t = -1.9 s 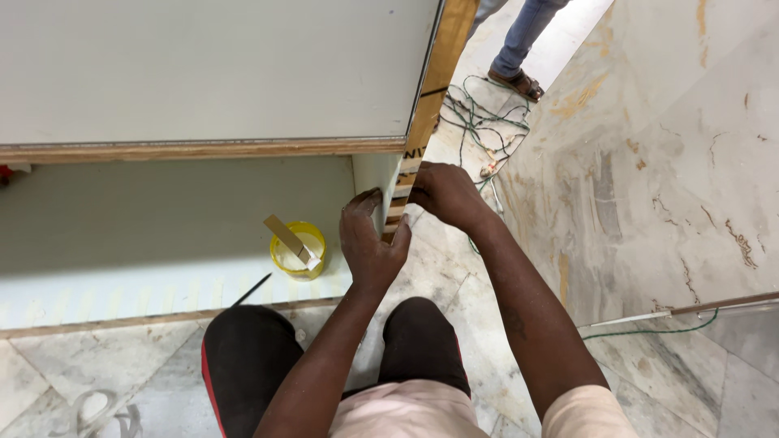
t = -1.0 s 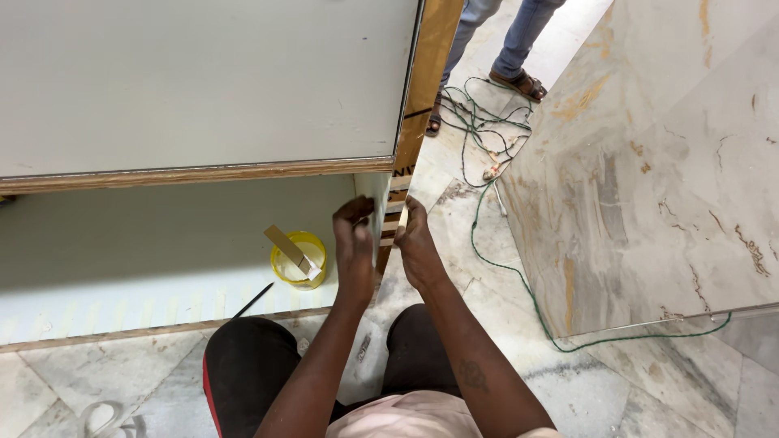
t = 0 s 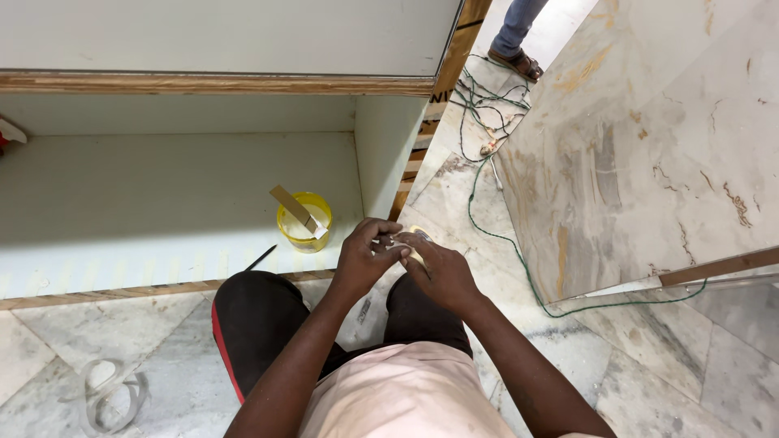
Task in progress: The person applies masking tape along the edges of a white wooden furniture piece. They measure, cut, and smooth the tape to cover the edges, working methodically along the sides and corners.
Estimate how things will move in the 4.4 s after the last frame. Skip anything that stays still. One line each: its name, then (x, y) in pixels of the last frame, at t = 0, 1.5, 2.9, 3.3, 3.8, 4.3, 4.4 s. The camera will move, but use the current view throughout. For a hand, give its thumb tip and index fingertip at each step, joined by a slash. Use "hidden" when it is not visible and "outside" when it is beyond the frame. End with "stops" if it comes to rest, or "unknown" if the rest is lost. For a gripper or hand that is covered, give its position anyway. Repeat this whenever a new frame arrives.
roll of masking tape: (414, 245) (438, 193) hidden hidden hidden (413, 190) (412, 194)
left hand: (405, 250)/(396, 231) (379, 206)/(379, 204) (382, 162)/(371, 143) (405, 200)/(386, 180) (409, 193)/(388, 184) (392, 193)/(382, 176) (386, 187)/(382, 173)
right hand: (403, 260)/(401, 239) (413, 212)/(416, 198) (412, 179)/(415, 173) (410, 177)/(413, 166) (411, 168)/(409, 164) (400, 189)/(412, 169) (399, 179)/(400, 169)

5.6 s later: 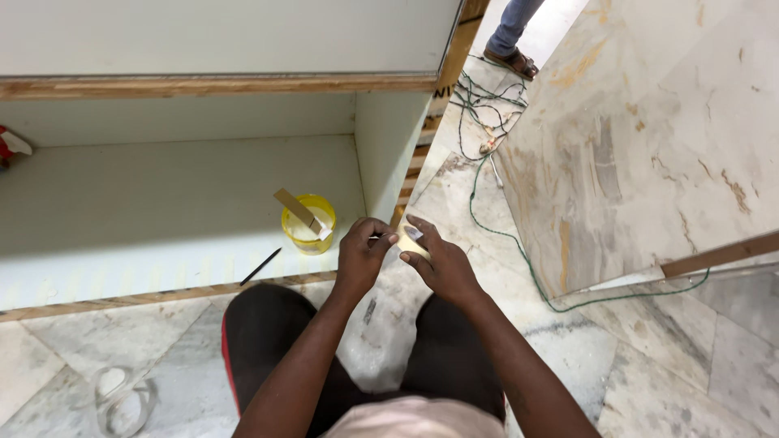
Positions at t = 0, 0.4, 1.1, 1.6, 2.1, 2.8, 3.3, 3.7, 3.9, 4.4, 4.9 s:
roll of masking tape: (413, 242) (428, 203) (425, 195) (425, 192) hidden hidden (431, 176) (423, 178) (421, 179) (415, 182) (409, 187)
left hand: (395, 236)/(390, 236) (384, 212)/(383, 212) (380, 211)/(378, 208) (389, 201)/(386, 196) (389, 198)/(387, 197) (389, 200)/(377, 176) (389, 185)/(378, 163) (410, 209)/(391, 200) (409, 199)/(392, 199) (406, 190)/(389, 194) (384, 196)/(385, 193)
right hand: (400, 255)/(411, 214) (410, 224)/(412, 202) (412, 212)/(416, 201) (410, 206)/(412, 198) (408, 203)/(409, 196) (411, 200)/(412, 191) (411, 192)/(412, 185) (413, 191)/(413, 185) (414, 190)/(413, 186) (415, 181)/(410, 176) (403, 186)/(406, 173)

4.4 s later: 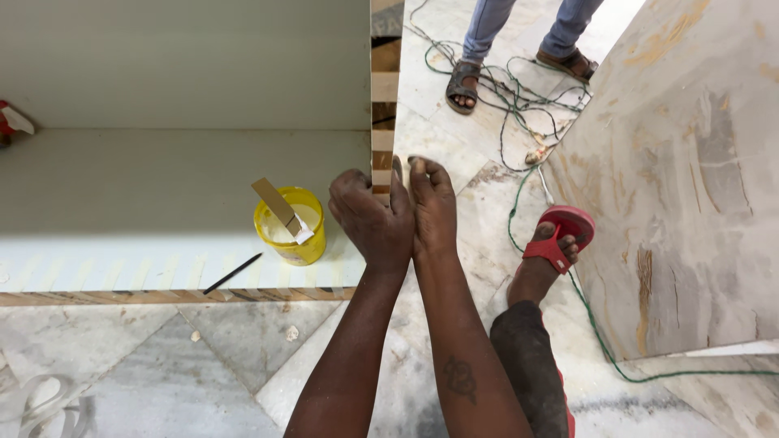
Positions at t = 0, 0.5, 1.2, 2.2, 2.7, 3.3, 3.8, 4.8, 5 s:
roll of masking tape: (416, 168) (410, 177) (412, 265) (448, 220) (434, 205) (438, 189) hidden hidden (418, 196)
left hand: (396, 173)/(366, 174) (362, 179)/(365, 176) (371, 264)/(366, 259) (357, 228)/(353, 229) (346, 219)/(342, 220) (354, 203)/(351, 203) (370, 185)/(354, 162) (396, 203)/(372, 201) (399, 200)/(371, 198)
right hand: (415, 164)/(411, 161) (396, 171)/(410, 160) (406, 280)/(404, 239) (412, 239)/(415, 222) (402, 220)/(414, 213) (402, 204)/(414, 200) (401, 188)/(397, 175) (402, 178)/(400, 180) (418, 162)/(416, 169)

